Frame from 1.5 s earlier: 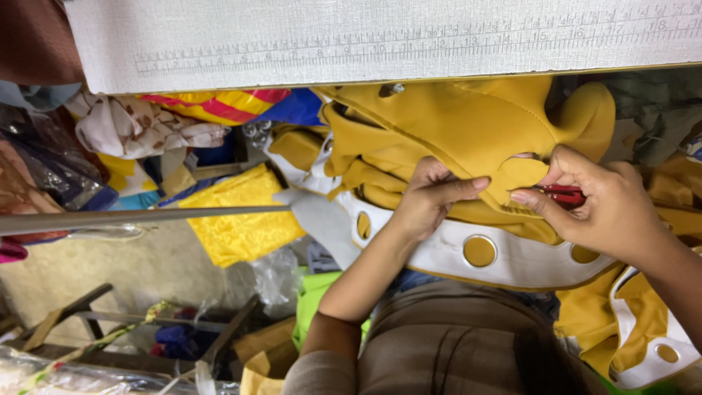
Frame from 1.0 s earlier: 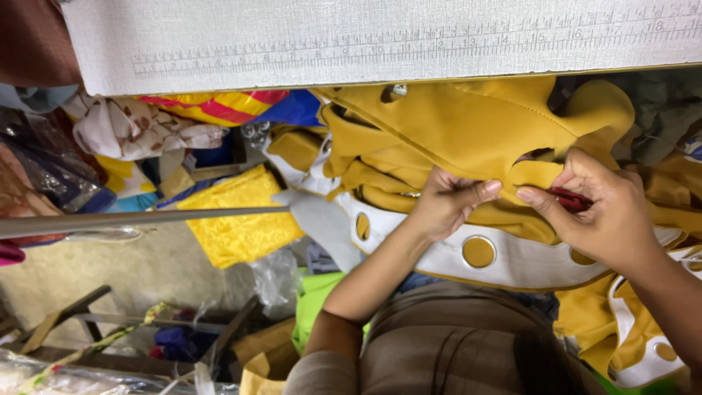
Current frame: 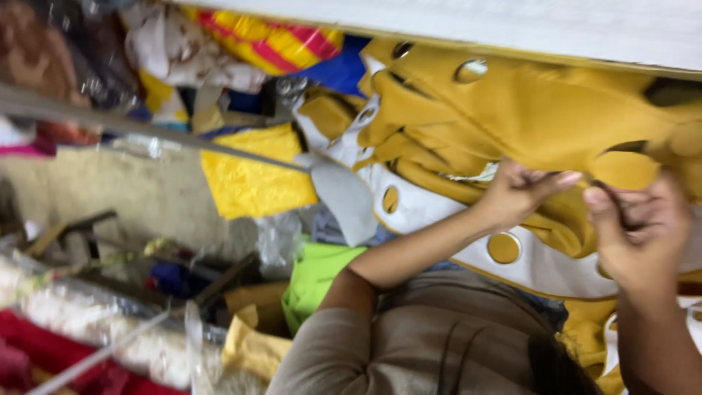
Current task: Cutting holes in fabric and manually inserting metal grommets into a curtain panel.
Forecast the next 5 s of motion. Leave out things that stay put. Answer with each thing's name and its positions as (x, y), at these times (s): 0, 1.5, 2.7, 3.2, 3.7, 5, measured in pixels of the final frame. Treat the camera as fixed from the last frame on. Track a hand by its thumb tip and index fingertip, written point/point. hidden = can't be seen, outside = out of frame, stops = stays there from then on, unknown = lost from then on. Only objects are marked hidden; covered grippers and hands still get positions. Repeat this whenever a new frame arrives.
mustard yellow curtain panel: (516, 143) (534, 164) (491, 163) (511, 161) (491, 150) (491, 141)
red thread snips: (616, 206) outside stops
silver metal grommet ring: hidden hidden (597, 114) (616, 289) (682, 174) (544, 113)
left hand: (577, 179)/(579, 173) (499, 100)/(479, 56) (510, 71)/(532, 69) (488, 121)/(513, 109) (501, 156)/(526, 156) (533, 137)/(532, 121)
right hand: (594, 189)/(620, 187) outside (564, 106)/(588, 85) (581, 294)/(578, 271) (679, 227)/(651, 204) (576, 110)/(584, 125)

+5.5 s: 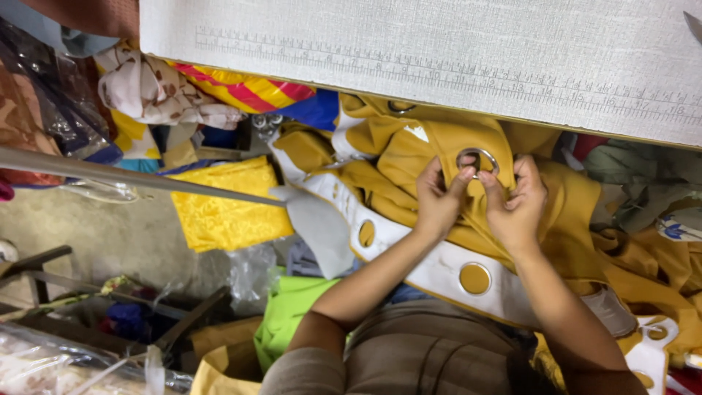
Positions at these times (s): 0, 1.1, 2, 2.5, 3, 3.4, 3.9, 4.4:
mustard yellow curtain panel: (461, 187) (464, 186) (457, 198) (482, 208) (473, 201) (468, 208) (470, 185) (474, 189)
silver metal grommet ring: (477, 166) (447, 186) (450, 174) (402, 177) outside hidden hidden hidden
silver metal grommet ring: hidden hidden hidden hidden hidden (488, 57) (509, 199) (493, 198)
left hand: (474, 165)/(467, 157) (478, 182)/(464, 161) (446, 177)/(437, 195) (449, 229)/(441, 200) (432, 205)/(486, 200) (434, 219)/(454, 197) (475, 199)/(487, 190) (479, 207)/(483, 197)
right hand: (486, 169)/(500, 174) (473, 184)/(476, 194) (462, 161)/(479, 166) (412, 158)/(435, 159) outside (448, 132)/(490, 65) (529, 184)/(536, 179) (509, 196)/(533, 149)

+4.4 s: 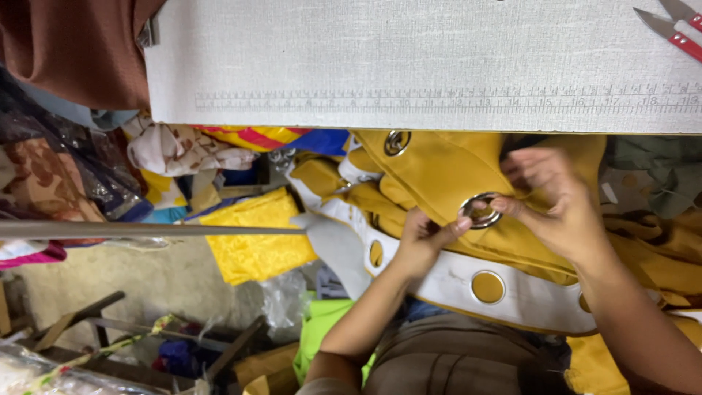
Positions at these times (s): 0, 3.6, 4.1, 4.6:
mustard yellow curtain panel: (461, 203) (428, 184) (505, 268) (477, 228)
red thread snips: (676, 26) (511, 287) hidden hidden
silver metal grommet ring: (480, 210) hidden hidden (397, 168)
left hand: (468, 220)/(471, 209) (346, 278)/(340, 209) (399, 291)/(387, 255) (417, 226)/(440, 201)
right hand: (496, 205)/(513, 157) (479, 273)/(508, 270) unknown

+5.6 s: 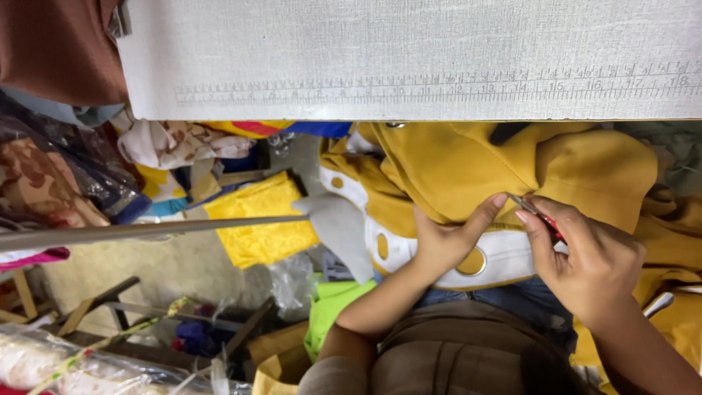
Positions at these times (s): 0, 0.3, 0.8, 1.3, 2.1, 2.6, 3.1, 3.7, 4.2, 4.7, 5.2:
red thread snips: (541, 217) (537, 212) (540, 213) (507, 188) hidden hidden hidden (559, 216) (576, 222) (594, 228) (589, 227)
silver metal grommet ring: (396, 123) (396, 123) (396, 123) (396, 123) (396, 123) (396, 123) (396, 123) (418, 131) (423, 136) stops
left hand: (502, 197)/(490, 179) (501, 196)/(489, 180) (504, 191)/(496, 180) (495, 181)/(488, 176) (502, 198)/(496, 186) (504, 199)/(499, 195) (510, 203)/(502, 201) (527, 217)/(517, 214) (535, 226)/(528, 218) (530, 224)/(520, 219) (524, 226)/(515, 220)
right hand: (525, 212)/(533, 202) (530, 206)/(530, 203) (533, 203)/(528, 195) (514, 193)/(512, 185) (523, 197)/(525, 223) (523, 197)/(516, 219) (525, 196)/(533, 229) (562, 216)/(546, 223) (559, 213)/(563, 242) (555, 219)/(557, 226) (543, 224)/(553, 217)

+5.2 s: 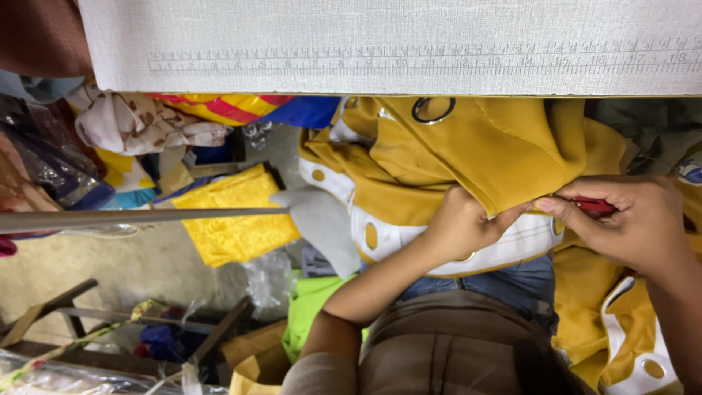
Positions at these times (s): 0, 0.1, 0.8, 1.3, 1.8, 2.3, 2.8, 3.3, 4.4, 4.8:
red thread snips: (587, 204) (584, 204) (552, 205) (550, 201) (556, 196) (552, 198) (550, 193) (553, 195) (558, 205) (562, 204)
left hand: (524, 205)/(514, 199) (522, 204)/(512, 199) (507, 213)/(500, 206) (505, 210)/(491, 204) (520, 201)/(476, 212) (517, 205)/(491, 203) (523, 200)/(473, 209) (524, 200)/(474, 208) (527, 200)/(505, 206) (528, 196)/(522, 191)
right hand: (542, 203)/(551, 196) (541, 204)/(553, 197) (536, 211)/(588, 226) (530, 207)/(585, 224) (541, 205)/(602, 220) (542, 204)/(593, 224) (531, 201)/(587, 204) (534, 196)/(577, 202) (523, 201)/(548, 201) (526, 201)/(548, 196)

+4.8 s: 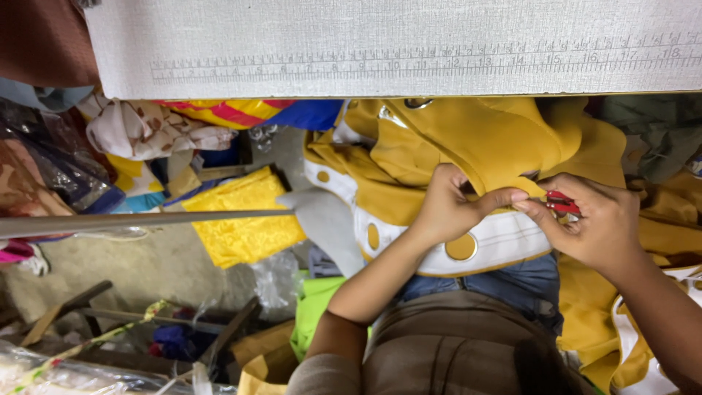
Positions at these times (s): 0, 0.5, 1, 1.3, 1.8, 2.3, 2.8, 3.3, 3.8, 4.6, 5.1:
mustard yellow curtain panel: (477, 159) (477, 156) (478, 159) (479, 159) (481, 157) (483, 157) (485, 158) (492, 161) (493, 163) (493, 161) (487, 164)
red thread snips: (559, 203) (556, 198) (562, 202) (565, 202) (559, 204) (574, 208) hidden hidden hidden (540, 229) (579, 203)
left hand: (522, 195)/(517, 191) (500, 179)/(511, 163) (500, 185)/(499, 189) (499, 182)/(506, 179) (507, 180)/(515, 174) (521, 176)/(481, 197) (529, 177)/(524, 195) (541, 174)/(537, 189) (547, 177)/(547, 189) (522, 165)/(520, 172) (519, 204)/(489, 208)
right hand: (523, 200)/(545, 195) (533, 201)/(556, 187) (527, 202)/(548, 201) (531, 204)/(554, 212) (528, 198)/(545, 210) (544, 188)/(552, 212) (549, 184)/(545, 208) (559, 176)/(563, 211) (566, 174)/(552, 209) (567, 209)/(529, 244) (537, 199)/(562, 204)

